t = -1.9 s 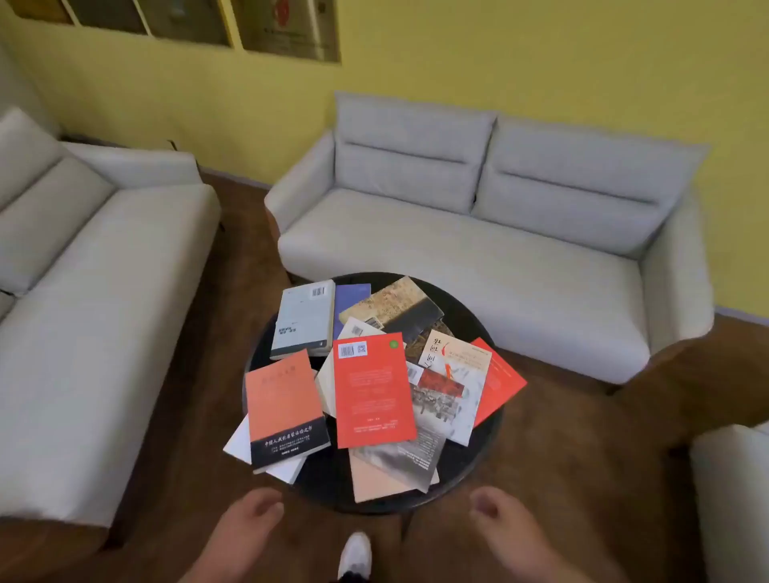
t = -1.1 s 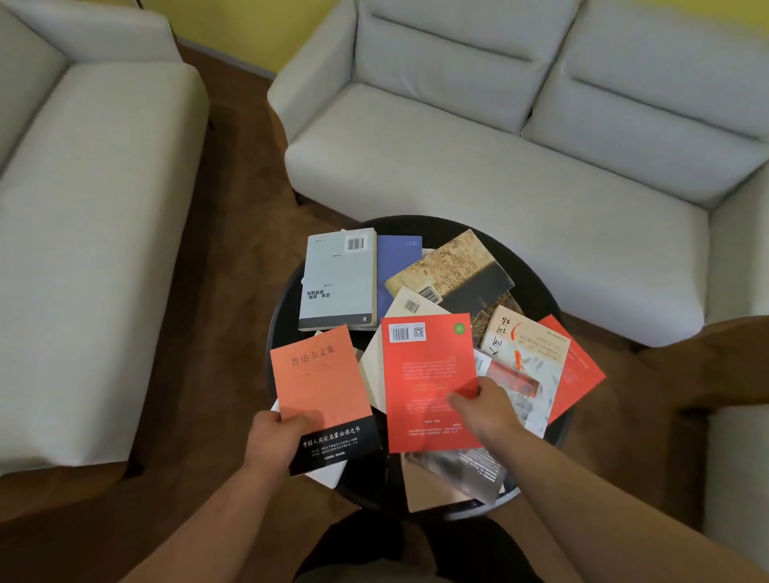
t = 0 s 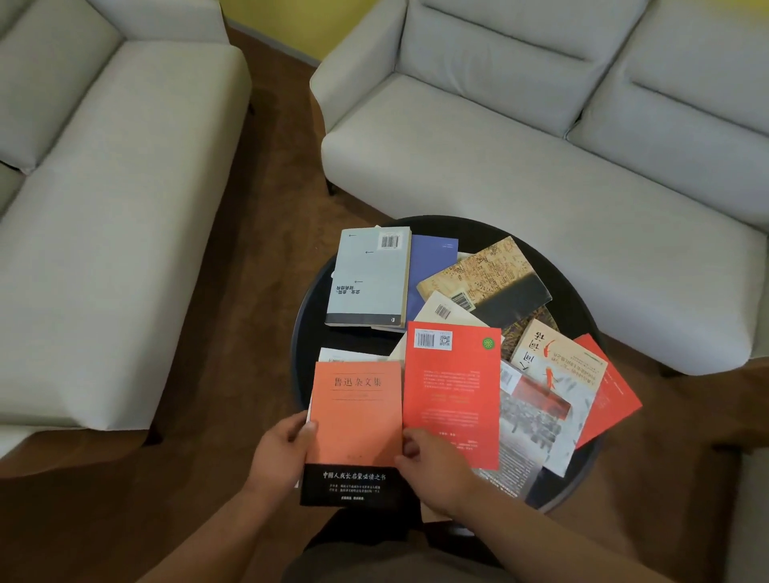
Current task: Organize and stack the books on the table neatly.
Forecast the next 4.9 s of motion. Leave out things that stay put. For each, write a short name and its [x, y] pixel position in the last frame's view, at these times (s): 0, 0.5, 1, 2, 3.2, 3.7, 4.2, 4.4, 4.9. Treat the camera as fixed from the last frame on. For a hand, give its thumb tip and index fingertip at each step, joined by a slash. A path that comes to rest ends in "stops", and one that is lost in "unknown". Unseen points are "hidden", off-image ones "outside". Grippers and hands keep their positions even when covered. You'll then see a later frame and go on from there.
orange book with black band: [353, 433] [358, 438] [380, 420] [348, 414] [332, 434] [326, 435] [348, 429] [329, 418] [329, 418]
thin white book: [346, 357] [302, 415] [283, 423] [334, 305] hidden hidden hidden hidden hidden
red book with cartoon dog cover: [453, 393] [453, 393] [453, 393] [453, 393] [453, 393] [453, 393] [452, 395] [454, 402] [366, 429]
left hand: [311, 422]/[316, 414] [308, 416]/[304, 424] [288, 393]/[298, 391] [330, 385]/[330, 374] [312, 419]/[308, 403] [306, 422]/[304, 414] [303, 424]/[301, 404] [301, 415]/[271, 392] [349, 383]/[378, 386]
right hand: [399, 453]/[395, 438] [374, 449]/[390, 437] [414, 403]/[393, 381] [369, 376]/[370, 366] [358, 434]/[359, 422] [358, 443]/[360, 422] [459, 385]/[477, 378] [468, 384]/[475, 368] [361, 415]/[352, 396]

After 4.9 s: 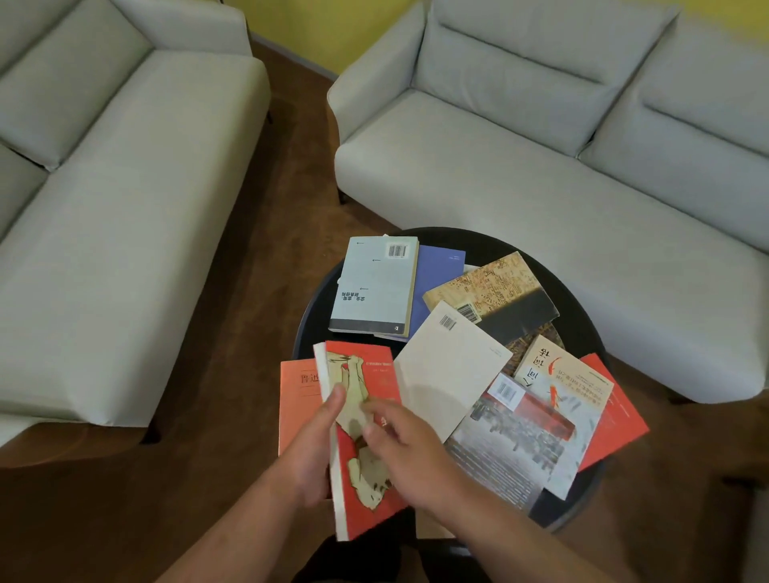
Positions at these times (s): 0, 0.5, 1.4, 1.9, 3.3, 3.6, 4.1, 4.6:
red book with cartoon dog cover: [364, 435] [333, 431] [329, 432] [353, 419] [358, 489] stops
plain cream book: [448, 368] [448, 368] [447, 375] [451, 387] [362, 414] stops
grey and red photo-cover book: [509, 445] [509, 445] [509, 445] [509, 445] [509, 445] [509, 445] [509, 445] [670, 573]
left hand: [349, 388]/[378, 394] [311, 421]/[292, 399] [299, 417]/[298, 402] [328, 405]/[325, 387] [333, 407]/[341, 405] [334, 409]/[338, 407] [453, 523]/[458, 508] [445, 523]/[446, 484]
right hand: [359, 421]/[352, 402] [365, 422]/[363, 412] [476, 368]/[478, 358] [496, 353]/[485, 345] [389, 426]/[392, 417] [397, 429]/[392, 416] [542, 469]/[560, 484] [519, 473]/[523, 476]

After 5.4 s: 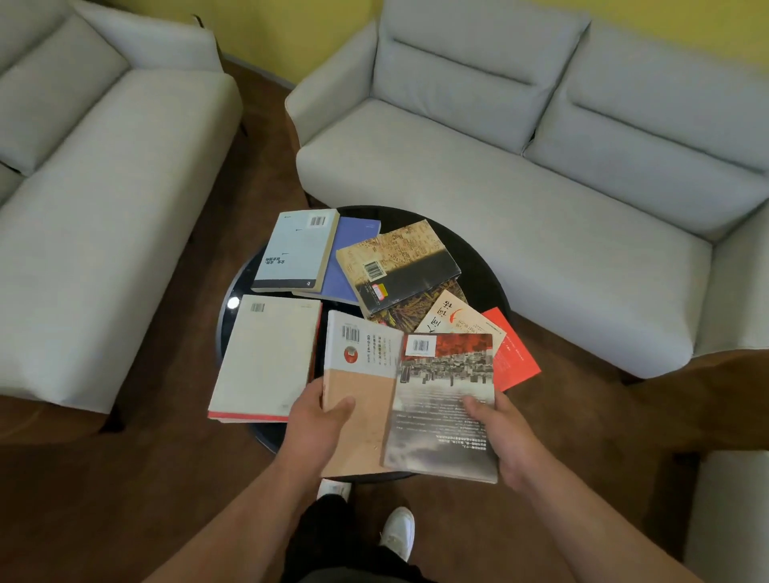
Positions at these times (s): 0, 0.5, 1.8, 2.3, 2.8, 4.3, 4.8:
peach and white book: [359, 394] [266, 358] hidden hidden hidden hidden hidden
grey and red photo-cover book: [442, 405] [400, 393] [231, 332] [256, 336] [295, 345] [288, 367] [288, 367]
white book with orange koi fish: [460, 325] [460, 325] [460, 325] [460, 325] [460, 325] [447, 356] [459, 344]
left hand: [347, 393]/[347, 379] [226, 338]/[239, 346] [235, 335]/[251, 330] [257, 322]/[275, 332] [294, 329]/[308, 332] [415, 358]/[408, 351] [439, 344]/[441, 339]
right hand: [463, 400]/[460, 389] [427, 388]/[424, 379] [289, 333]/[301, 333] [304, 337]/[324, 341] [342, 345]/[365, 338] [497, 390]/[494, 393] [503, 382]/[511, 384]

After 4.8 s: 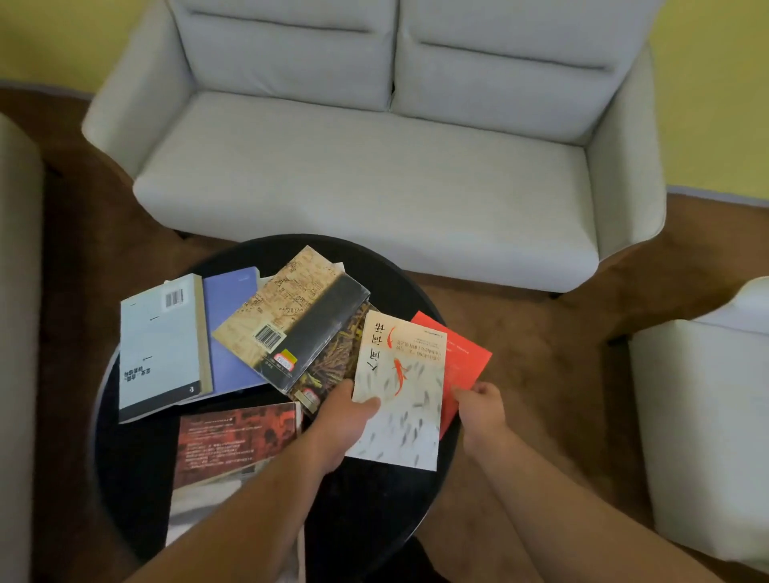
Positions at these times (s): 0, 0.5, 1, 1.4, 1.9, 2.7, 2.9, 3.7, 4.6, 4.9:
white book with orange koi fish: [396, 389] [282, 442] [247, 470] [223, 475] [215, 528] [235, 511] [227, 512] [190, 497] hidden hidden
red book with purple doughnut picture: [458, 365] [434, 425] [378, 452] [342, 446] [358, 451] [340, 480] [320, 493] [259, 522] [220, 524] [221, 522]
left hand: [375, 396]/[376, 387] [251, 419]/[264, 415] [205, 434]/[226, 398] [181, 542]/[178, 559] [135, 482]/[156, 436] [209, 495]/[190, 505] [213, 498]/[189, 497] [189, 511]/[200, 482] [180, 490]/[193, 465] [191, 500]/[202, 481]
right hand: [455, 395]/[463, 392] [473, 384]/[474, 375] [408, 402]/[419, 383] [374, 392]/[390, 370] [406, 396]/[405, 393] [392, 429]/[384, 429] [369, 447]/[361, 451] [298, 485]/[296, 478] [264, 486]/[263, 466] [246, 513]/[268, 464]

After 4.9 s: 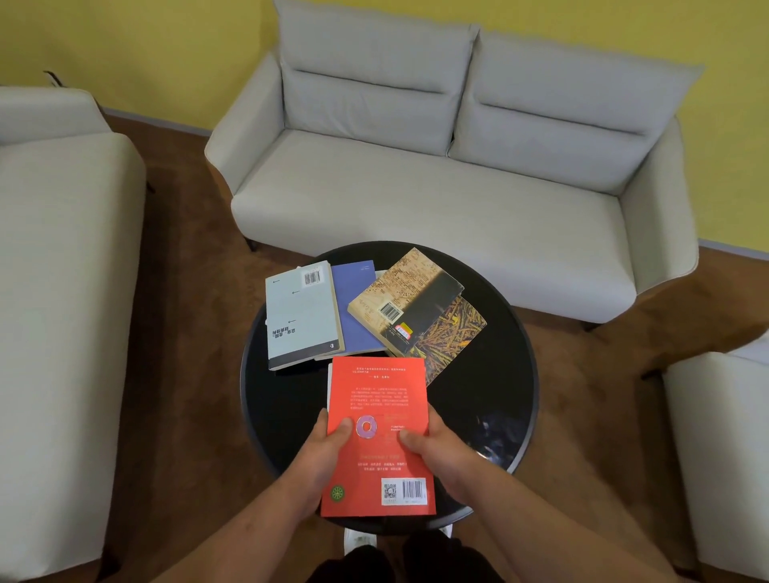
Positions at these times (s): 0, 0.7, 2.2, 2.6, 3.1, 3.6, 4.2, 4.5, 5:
red book with purple doughnut picture: [379, 434] [380, 433] [400, 458] [400, 458] [400, 458] [400, 458] [400, 458] [400, 458] hidden
worn tan and black book: [405, 301] [405, 301] [394, 318] [360, 406] [356, 406] [306, 387] [386, 429] [386, 434] [349, 431]
brown twig-patterned book: [447, 334] [447, 334] [500, 306] [490, 376] [509, 424] [541, 425] [530, 398] [507, 399] [421, 429]
left hand: [356, 415]/[353, 408] [358, 375]/[337, 356] [374, 342]/[372, 322] [328, 431]/[314, 401] [406, 462]/[379, 415] [289, 401]/[292, 386] [354, 422]/[350, 432] [367, 421]/[346, 420] [354, 420]/[357, 406]
right hand: [394, 431]/[400, 403] [433, 407]/[426, 404] [500, 325]/[504, 315] [510, 374]/[510, 364] [520, 410]/[517, 402] [543, 405]/[539, 397] [545, 374]/[532, 371] [526, 380]/[512, 367] [442, 416]/[439, 425]

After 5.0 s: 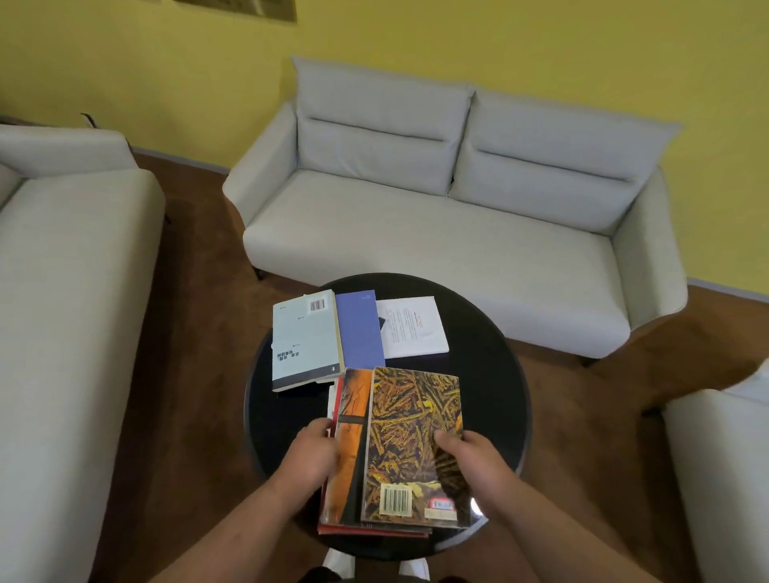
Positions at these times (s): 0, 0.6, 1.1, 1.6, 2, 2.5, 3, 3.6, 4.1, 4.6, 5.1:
worn tan and black book: [347, 447] [367, 521] [370, 523] hidden hidden hidden hidden hidden hidden hidden hidden
brown twig-patterned book: [415, 447] [378, 444] [379, 450] [379, 454] [382, 453] [380, 466] [374, 490] stops
pale blue book with dark stripe: [306, 339] [306, 339] [306, 339] [306, 339] [306, 339] [306, 339] [306, 341] [304, 328] [348, 368] [357, 424] [352, 454]
purple-blue book: [359, 329] [359, 329] [359, 329] [359, 329] [359, 329] [359, 329] [357, 332] [365, 326] [448, 306] [418, 375] [411, 408]
left hand: [352, 438]/[355, 425] [341, 426]/[347, 409] [347, 416]/[355, 420] [332, 401]/[368, 424] [360, 423]/[350, 395] [330, 394]/[336, 390] [295, 372]/[287, 373] [292, 348]/[287, 336] [329, 389]/[331, 378] [339, 456]/[332, 442] [352, 486]/[330, 467]
right hand: [435, 436]/[433, 446] [399, 427]/[401, 417] [413, 417]/[412, 400] [412, 395]/[385, 422] [385, 414]/[396, 396] [415, 381]/[406, 388] [368, 340]/[375, 346] [381, 326]/[378, 324] [467, 315]/[465, 306] [448, 383]/[437, 373] [436, 427]/[434, 415]

